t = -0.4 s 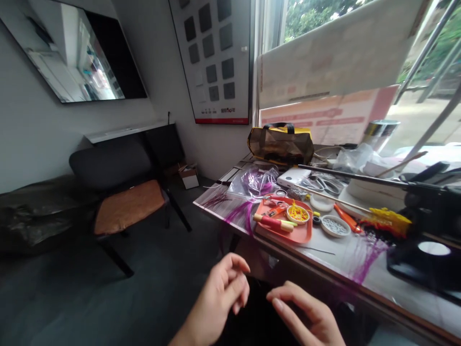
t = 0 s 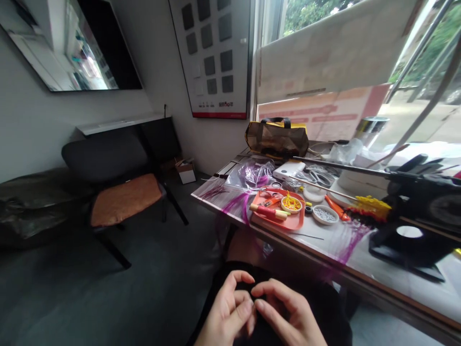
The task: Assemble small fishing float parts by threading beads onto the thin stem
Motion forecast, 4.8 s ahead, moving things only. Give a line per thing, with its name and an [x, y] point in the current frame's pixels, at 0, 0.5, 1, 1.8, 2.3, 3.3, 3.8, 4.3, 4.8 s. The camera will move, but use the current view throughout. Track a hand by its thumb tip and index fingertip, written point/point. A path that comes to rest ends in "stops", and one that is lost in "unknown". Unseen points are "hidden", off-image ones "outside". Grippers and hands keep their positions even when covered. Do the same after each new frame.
thin float stem: [254, 301] [251, 294] [246, 285] [253, 287] [253, 297] stops
left hand: [254, 294]/[253, 284] [246, 283]/[245, 297] [238, 279]/[244, 282] [248, 280]/[249, 290] [246, 284]/[246, 303] stops
right hand: [256, 298]/[251, 301] [260, 295]/[254, 297] [257, 291]/[256, 311] [259, 290]/[254, 295] [261, 292]/[256, 300] [259, 291]/[254, 299] [261, 288]/[255, 299] [259, 289]/[254, 298] [258, 289]/[256, 303]

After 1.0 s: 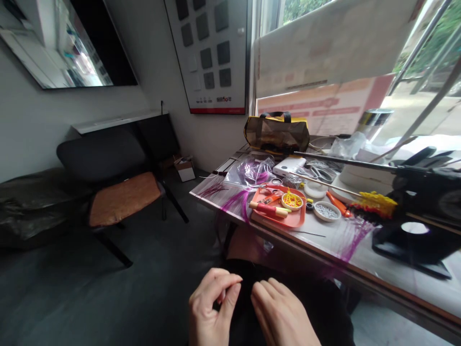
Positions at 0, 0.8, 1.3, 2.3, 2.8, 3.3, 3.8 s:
thin float stem: [246, 286] [253, 288] [253, 298] stops
left hand: [238, 281]/[244, 284] [248, 282]/[250, 291] [246, 285]/[246, 305] stops
right hand: [258, 292]/[256, 312] [259, 292]/[254, 297] [262, 293]/[257, 302] [260, 292]/[254, 300] [261, 290]/[255, 300] [259, 290]/[255, 300] [258, 291]/[256, 304]

